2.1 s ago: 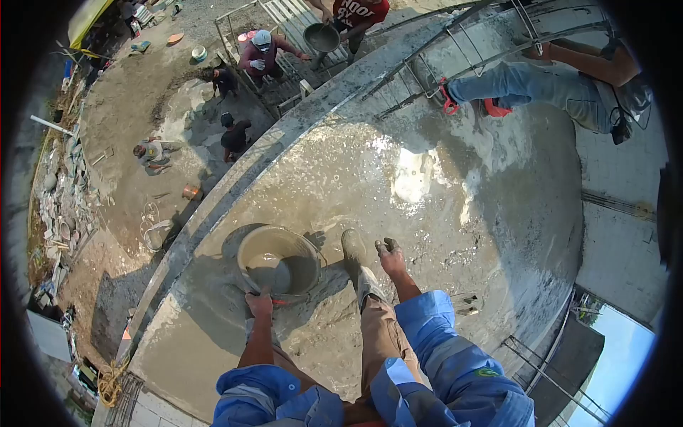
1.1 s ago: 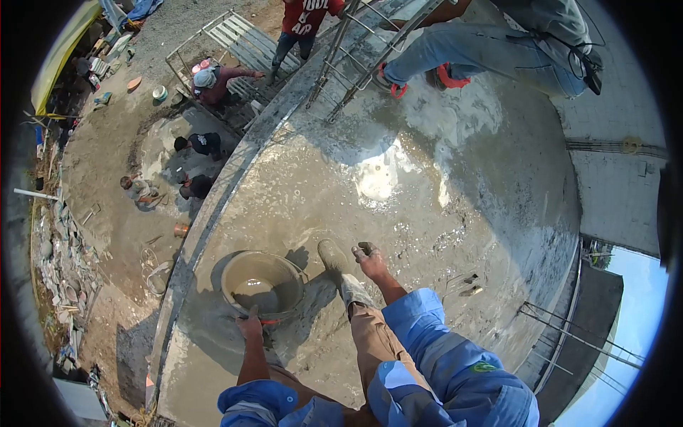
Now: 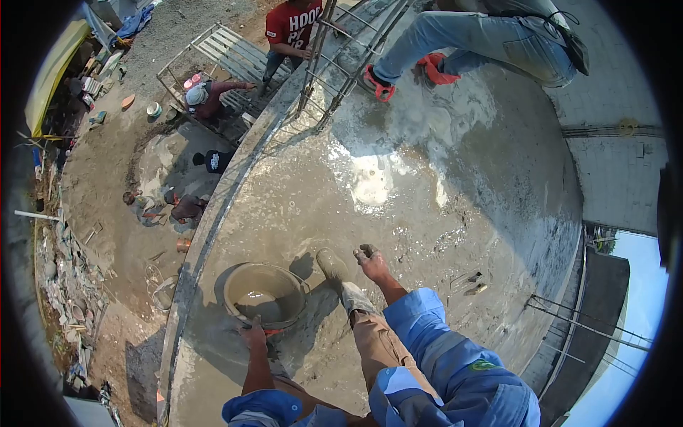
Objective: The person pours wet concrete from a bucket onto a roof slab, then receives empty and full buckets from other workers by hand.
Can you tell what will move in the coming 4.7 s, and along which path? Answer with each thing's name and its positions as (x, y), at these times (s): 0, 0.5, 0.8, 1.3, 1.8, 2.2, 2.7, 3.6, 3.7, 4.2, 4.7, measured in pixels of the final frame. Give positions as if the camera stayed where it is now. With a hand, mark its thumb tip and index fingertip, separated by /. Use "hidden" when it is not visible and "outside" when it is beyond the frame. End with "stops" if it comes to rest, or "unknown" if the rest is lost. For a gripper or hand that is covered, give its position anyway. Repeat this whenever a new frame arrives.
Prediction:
stack of cement-coated orange buckets: (264, 296) (264, 297) (265, 297) (266, 295) (268, 296) (263, 296) (254, 310) (231, 329) (231, 329) (237, 323) (231, 314)
gray cement-coated bucket: (223, 78) (223, 78) (223, 78) (223, 78) (353, 148) (343, 161) (289, 279) (273, 308) (272, 308) (276, 306) (268, 300)
left hand: (258, 318)/(239, 325) (257, 319)/(240, 325) (256, 320)/(241, 329) (257, 318)/(245, 330) (260, 322)/(249, 332) (261, 315)/(250, 329) (289, 320)/(267, 329) (271, 346)/(248, 338) (271, 341)/(249, 335) (276, 336)/(247, 337) (263, 332)/(236, 327)
right hand: (355, 251)/(361, 248) (363, 201)/(367, 198) (380, 170)/(383, 168) (399, 99)/(411, 92) (366, 163)/(373, 155) (351, 181)/(354, 173) (301, 281)/(309, 269) (238, 332)/(251, 322) (235, 335)/(248, 324) (303, 281)/(310, 275) (330, 266)/(337, 251)

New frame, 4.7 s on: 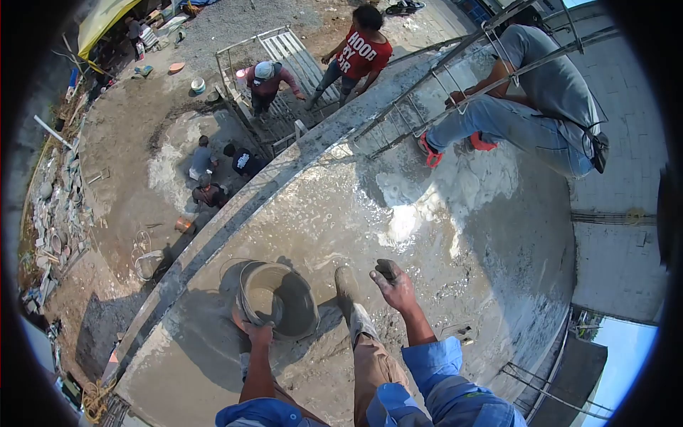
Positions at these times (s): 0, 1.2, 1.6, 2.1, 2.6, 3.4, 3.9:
stack of cement-coated orange buckets: (243, 300) (236, 308) stops
gray cement-coated bucket: (277, 299) (261, 299) (261, 303) (262, 303) (268, 302) (264, 295) (262, 295)
left hand: (271, 327)/(243, 315) (262, 323)/(238, 316) (264, 324)/(237, 317) (265, 321)/(239, 320) (269, 322)/(239, 321) (268, 311)/(240, 313) (264, 307)/(236, 309)
right hand: (373, 275)/(379, 264) (354, 338)/(354, 325) (358, 356)/(361, 341) (345, 356)/(354, 337) (346, 349)/(356, 334) (347, 349)/(356, 334) (353, 350)/(355, 334)

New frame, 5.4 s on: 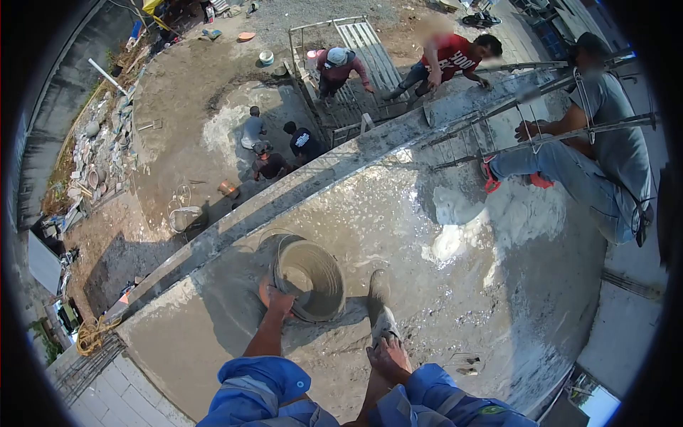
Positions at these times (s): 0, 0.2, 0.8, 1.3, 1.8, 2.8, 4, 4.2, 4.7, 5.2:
right hand: (371, 350)/(384, 339) (370, 351)/(380, 339) (369, 351)/(378, 339) (369, 351)/(378, 338) (368, 351)/(377, 340) (368, 352)/(379, 340) (363, 353)/(371, 341) stops

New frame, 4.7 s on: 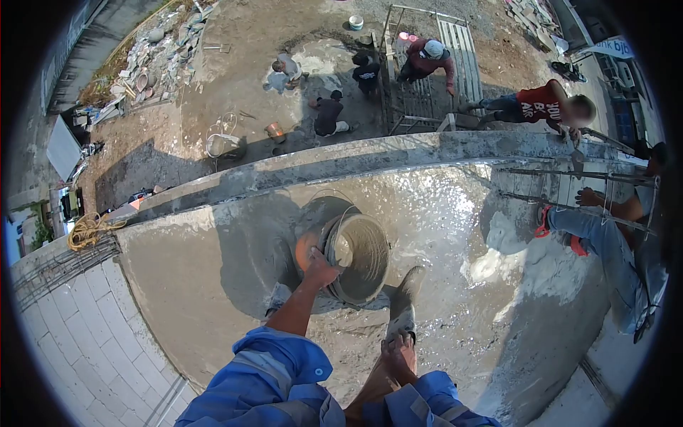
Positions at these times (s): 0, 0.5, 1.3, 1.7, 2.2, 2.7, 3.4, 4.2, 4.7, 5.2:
stack of cement-coated orange buckets: (309, 248) (311, 247) (311, 247) (312, 247) (315, 244) (313, 245) (314, 244) (315, 244) (316, 245) (331, 238)
left hand: (339, 270)/(308, 247) (344, 267)/(310, 247) (343, 266)/(310, 247) (344, 266)/(309, 248) (344, 267)/(311, 247) (342, 267)/(312, 246) (344, 266)/(310, 247) (344, 267)/(312, 243) (345, 266)/(314, 242) (348, 266)/(331, 247)

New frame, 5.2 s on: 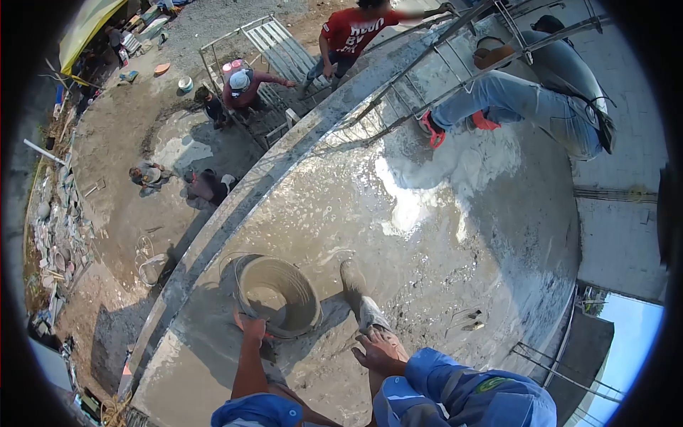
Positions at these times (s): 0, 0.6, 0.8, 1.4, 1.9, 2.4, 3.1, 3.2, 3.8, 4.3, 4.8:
stack of cement-coated orange buckets: (241, 304) (241, 304) (240, 304) (242, 303) (265, 303) (264, 304) (262, 305) (261, 309) (238, 321) (226, 330) (228, 324)
gray cement-coated bucket: (277, 296) (278, 294) (277, 295) (278, 291) (279, 292) (276, 292) (295, 291) (296, 294) (256, 311) hidden hidden
orange bucket with wire handle: (235, 102) (235, 102) (235, 102) (235, 102) (235, 102) (235, 102) (393, 238) (356, 257) (286, 305) (273, 318) (279, 313)
left hand: (269, 316)/(250, 310) (263, 315)/(245, 306) (261, 315)/(242, 304) (267, 311)/(245, 304) (264, 312)/(246, 309) (258, 309)/(243, 307) (298, 306)/(260, 308) (300, 307)/(261, 310) (274, 337)/(241, 330) (258, 363)/(237, 340) (257, 348)/(231, 338)
right hand: (356, 350)/(359, 337) (356, 349)/(361, 336) (358, 349)/(362, 335) (368, 331)/(375, 317) (420, 188)/(427, 182) (431, 151)/(432, 127) (396, 246)/(400, 237) (369, 255)/(375, 251) (250, 317)/(262, 311) (226, 333)/(247, 324) (229, 340)/(240, 325)

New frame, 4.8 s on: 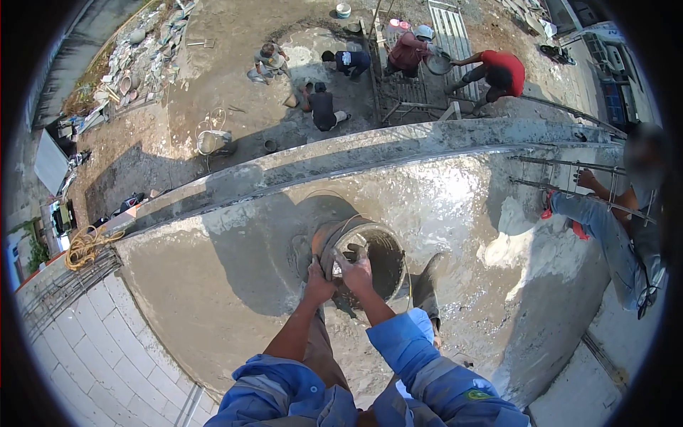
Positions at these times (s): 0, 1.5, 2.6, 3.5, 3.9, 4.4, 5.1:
stack of cement-coated orange buckets: (326, 241) (350, 235) (344, 229) (349, 237) (355, 240) (370, 249) (375, 245)
orange bucket with wire handle: (368, 259) (414, 246) (400, 243) (411, 247) (415, 249) (440, 250) (438, 250)
brownish cement-coated bucket: (438, 63) (438, 63) (438, 63) (438, 63) (438, 63) (540, 262) (493, 251)
left hand: (340, 281)/(314, 255) (357, 254)/(343, 242) (346, 248)/(333, 237) (356, 255)/(340, 238) (361, 253)/(339, 238) (370, 256)/(351, 242) (408, 260)/(366, 251)
right hand: (333, 258)/(349, 250) (436, 335)/(447, 324) (431, 336)/(444, 325) (488, 293)/(495, 289) (544, 268)/(551, 269) (532, 269)/(535, 264) (500, 285)/(504, 280)

